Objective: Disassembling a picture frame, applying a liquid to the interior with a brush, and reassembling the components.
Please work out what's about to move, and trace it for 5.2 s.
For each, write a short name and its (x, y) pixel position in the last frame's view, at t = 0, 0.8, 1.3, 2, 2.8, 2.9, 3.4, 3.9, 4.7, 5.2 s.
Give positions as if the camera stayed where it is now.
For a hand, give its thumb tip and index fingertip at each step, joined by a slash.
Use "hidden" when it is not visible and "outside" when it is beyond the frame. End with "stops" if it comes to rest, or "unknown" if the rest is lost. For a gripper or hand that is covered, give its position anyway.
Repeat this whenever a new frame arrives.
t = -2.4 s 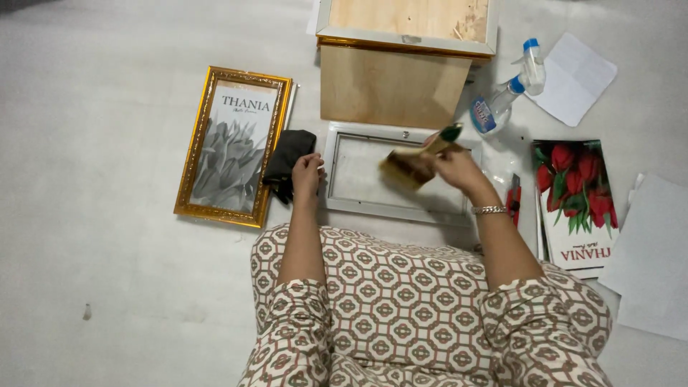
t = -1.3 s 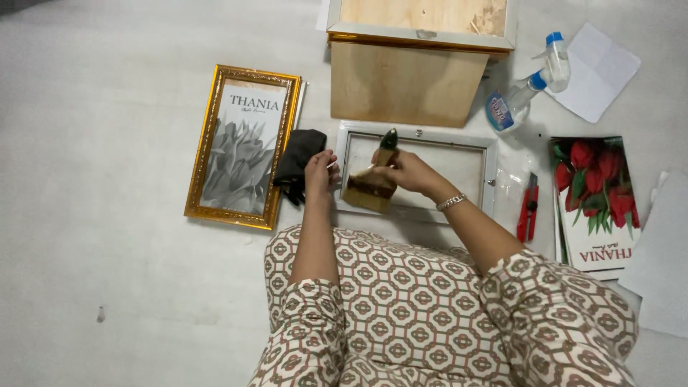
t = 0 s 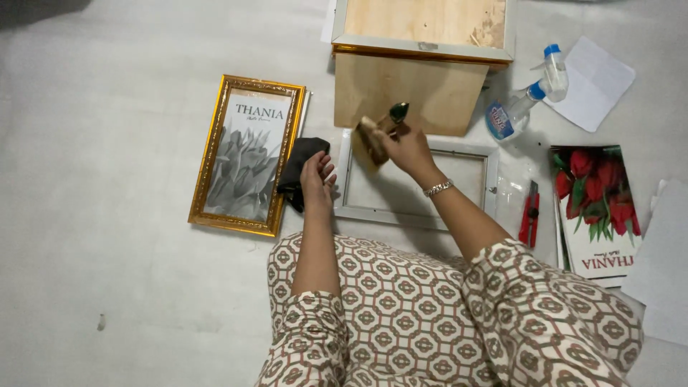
wide paintbrush with green-tipped handle: (382, 132) (413, 140) (458, 139) (481, 153) (462, 175) (471, 142) (467, 144) (423, 159) (432, 145) (347, 146)
right hand: (375, 136)/(385, 136) (414, 138)/(419, 135) (452, 142)/(463, 139) (480, 155)/(488, 144) (462, 170)/(468, 176) (469, 144)/(478, 145) (470, 154)/(480, 150) (428, 169)/(427, 155) (438, 157)/(439, 145) (345, 159)/(347, 139)

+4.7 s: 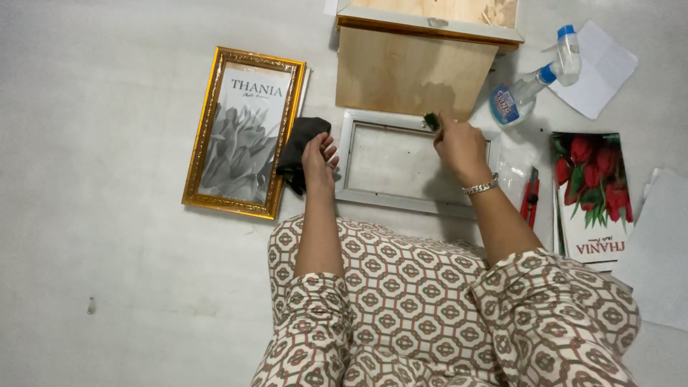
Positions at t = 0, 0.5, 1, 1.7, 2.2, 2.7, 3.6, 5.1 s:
wide paintbrush with green-tipped handle: (436, 128) (352, 127) (455, 163) (445, 149) (366, 161) (391, 163) (477, 172) (551, 117)
left hand: (321, 136)/(325, 134) (318, 136)/(322, 134) (318, 135)/(322, 133) (311, 137)/(313, 135) (309, 136)/(310, 135) stops
right hand: (442, 140)/(443, 129) (349, 140)/(351, 120) (453, 173)/(455, 160) (440, 159)/(448, 141) (368, 173)/(368, 154) (395, 153)/(398, 143) (484, 166)/(484, 155) (537, 149)/(537, 128)

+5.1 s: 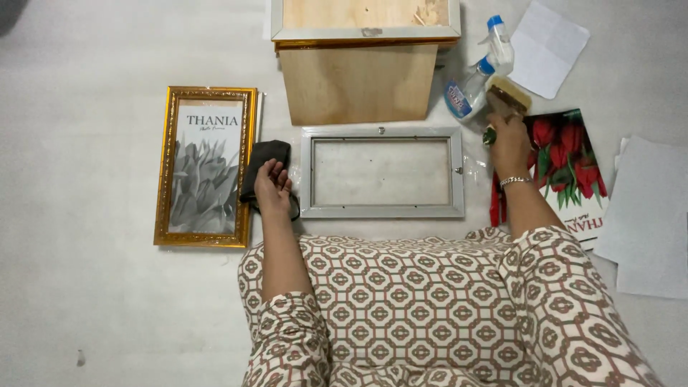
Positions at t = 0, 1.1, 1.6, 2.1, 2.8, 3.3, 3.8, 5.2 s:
red tulip print sheet: (566, 175) (560, 173) (564, 172) (554, 169) (634, 211) (448, 175) (385, 167) (378, 168)
left hand: (266, 163)/(273, 160) (273, 160)/(282, 158) (284, 163)/(289, 159) (340, 163)/(337, 158) (339, 172)/(338, 169) (306, 151)/(310, 147) (326, 170)/(319, 167) (333, 186)/(321, 152)
right hand: (496, 139)/(492, 118) (575, 125)/(575, 114) (588, 197)/(586, 193) (540, 230)/(539, 223) (657, 222)/(674, 224) (488, 165)/(487, 153) (433, 138)/(447, 124) (420, 184)/(423, 146)

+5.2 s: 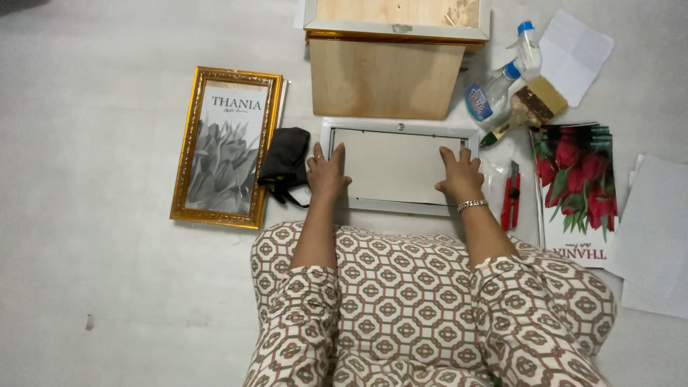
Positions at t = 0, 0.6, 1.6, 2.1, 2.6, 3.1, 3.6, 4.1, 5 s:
clear plastic sheet: (497, 181) (497, 181) (497, 181) (497, 181) (508, 169) (507, 168) (505, 173) (519, 149) (390, 168)
red utility knife: (511, 197) (511, 197) (511, 197) (511, 197) (511, 197) (495, 194) (503, 186) stops
left hand: (349, 181)/(341, 146) (352, 185)/(338, 145) (352, 173)/(337, 143) (349, 172)/(335, 144) (350, 172)/(336, 145) (351, 171)/(337, 144) (349, 169)/(334, 144) (342, 158)/(328, 143) (347, 174)/(333, 145)
right hand: (436, 187)/(443, 150) (427, 199)/(432, 150) (513, 172)/(525, 172) (524, 181)/(531, 189) (529, 162)/(526, 161) (487, 196)/(500, 184) (529, 183)/(544, 187) (518, 138)/(527, 134) (502, 180)/(518, 170)

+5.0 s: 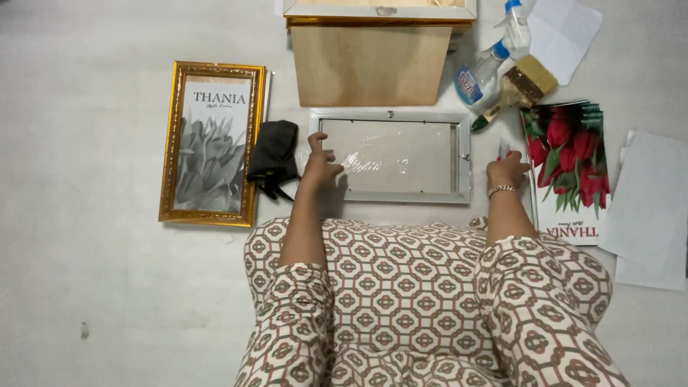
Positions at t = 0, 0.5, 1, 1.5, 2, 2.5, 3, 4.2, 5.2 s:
clear plastic sheet: (383, 159) (380, 156) (381, 157) (382, 157) (382, 159) (382, 158) (383, 159) (379, 163) (333, 170)
left hand: (340, 168)/(324, 138) (323, 153)/(334, 132) (338, 172)/(331, 138) (336, 172)/(330, 137) (339, 169)/(327, 135) (339, 179)/(328, 136) (340, 161)/(317, 134) (338, 156)/(318, 134) (336, 154)/(315, 130)
right hand: (494, 165)/(510, 155) (448, 157)/(448, 135) (438, 164)/(443, 136) (435, 168)/(443, 134) (435, 169)/(442, 134) (429, 174)/(442, 132) (430, 174)/(442, 131) (431, 174)/(443, 131) (436, 77)/(459, 67)

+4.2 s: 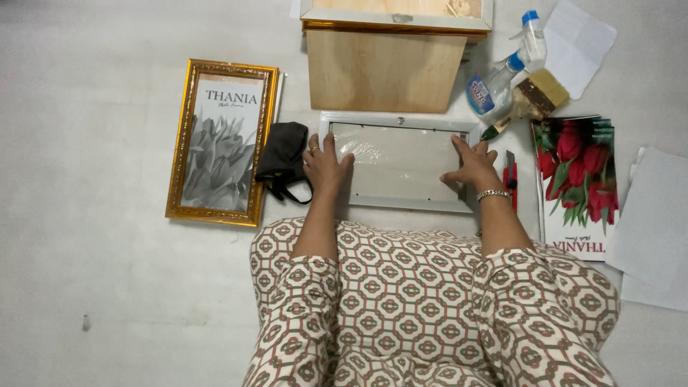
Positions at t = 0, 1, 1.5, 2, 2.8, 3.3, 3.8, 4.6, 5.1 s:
clear plastic sheet: (397, 162) (358, 164) (358, 164) (358, 164) (358, 164) (358, 164) hidden hidden hidden
plywood backing board: (384, 71) (391, 73) (437, 99) (453, 157) (429, 166) (423, 167) (410, 165) (398, 165) (398, 163)
left hand: (350, 158)/(330, 135) (348, 156)/(328, 131) (341, 154)/(325, 133) (338, 158)/(338, 143) (359, 171)/(341, 140) (365, 173)/(339, 140) (358, 173)/(337, 141) (345, 171)/(333, 139) (346, 170)/(333, 140)
right hand: (441, 179)/(455, 137) (450, 83)/(473, 74) (516, 95)/(515, 89) (523, 149)/(522, 147) (493, 164)/(496, 165) (479, 168)/(493, 170) (445, 170)/(480, 163) (432, 169)/(471, 155) (442, 200)/(461, 150)

